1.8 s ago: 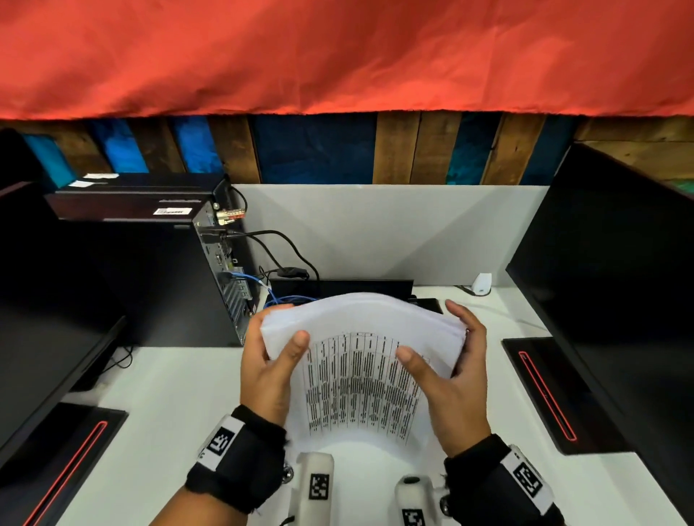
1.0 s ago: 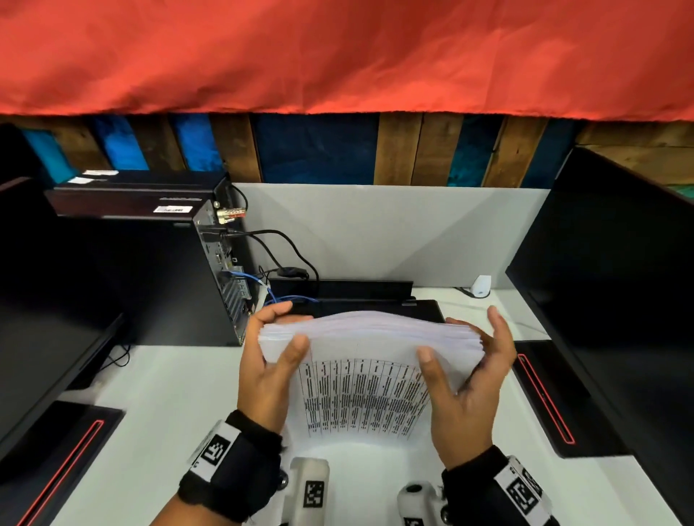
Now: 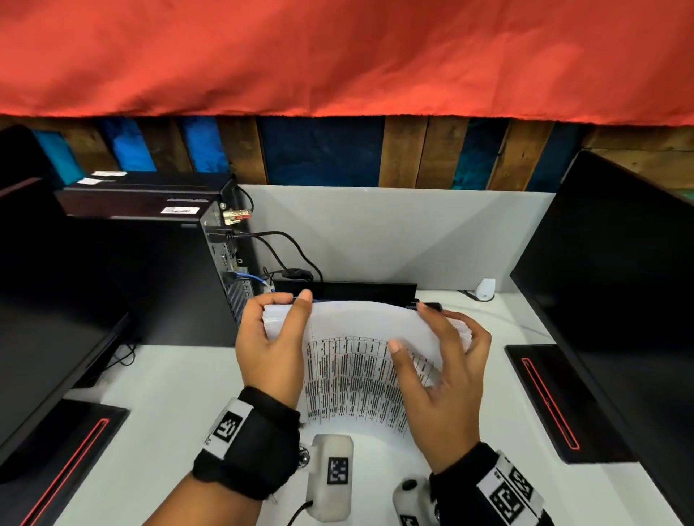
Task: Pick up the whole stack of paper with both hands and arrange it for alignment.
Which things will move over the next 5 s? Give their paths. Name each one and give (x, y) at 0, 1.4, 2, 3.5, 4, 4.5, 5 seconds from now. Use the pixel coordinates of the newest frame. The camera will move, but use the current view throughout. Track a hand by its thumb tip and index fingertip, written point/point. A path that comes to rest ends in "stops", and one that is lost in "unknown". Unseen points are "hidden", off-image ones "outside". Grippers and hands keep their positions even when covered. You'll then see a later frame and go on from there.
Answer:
stack of printed white paper: (361, 374) (364, 369) (365, 364) (365, 367) (358, 367) (362, 366) (378, 359)
left hand: (306, 292)/(294, 296) (297, 291)/(291, 279) (340, 374)/(323, 336) (338, 327)/(319, 307) (300, 289)/(297, 299) (321, 324)/(299, 297) (353, 332)/(339, 272)
right hand: (394, 348)/(418, 309) (400, 341)/(427, 304) (399, 362)/(417, 328) (403, 344)/(413, 321) (404, 334)/(429, 301) (400, 354)/(438, 307) (420, 328)/(399, 312)

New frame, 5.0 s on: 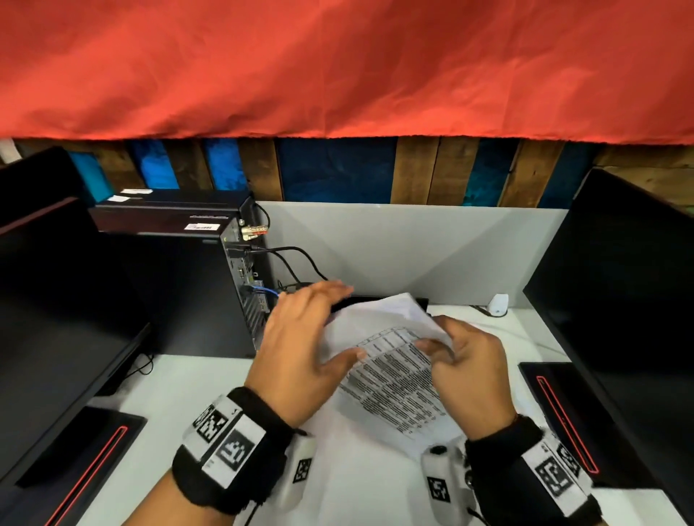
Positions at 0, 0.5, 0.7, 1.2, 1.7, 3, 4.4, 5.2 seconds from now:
stack of printed white paper: (390, 374) (333, 388) (319, 374) (324, 383) (330, 386) (333, 384) (329, 383) (337, 383)
left hand: (366, 348)/(353, 289) (268, 354)/(268, 331) (245, 354)/(245, 332) (260, 396)/(254, 373) (268, 362)/(255, 351) (263, 386)/(261, 364) (241, 346)/(251, 345) (273, 398)/(267, 370)
right hand: (432, 344)/(411, 328) (412, 392)/(421, 380) (397, 372)/(407, 358) (384, 397)/(407, 373) (405, 377)/(425, 338) (410, 379)/(421, 347) (406, 386)/(410, 355) (414, 396)/(441, 365)

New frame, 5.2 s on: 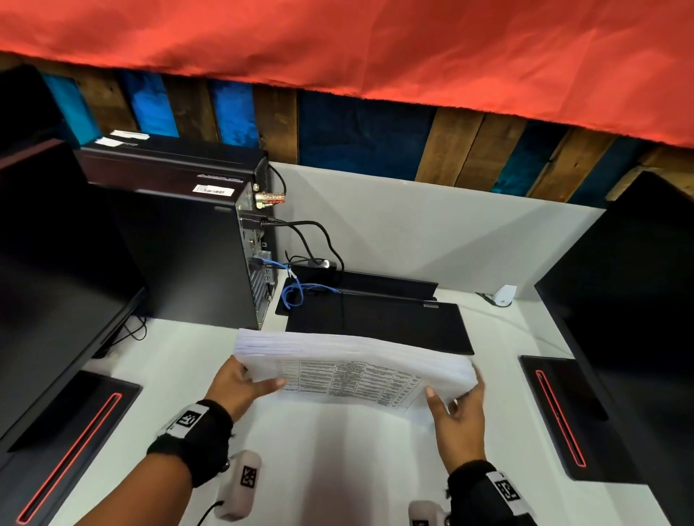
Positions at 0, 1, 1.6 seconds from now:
stack of printed white paper: (351, 371) (348, 372) (389, 370)
left hand: (284, 381)/(278, 351) (274, 367)/(276, 353) (328, 365)/(298, 342)
right hand: (429, 391)/(459, 361) (418, 374)/(418, 352) (457, 352)/(448, 344)

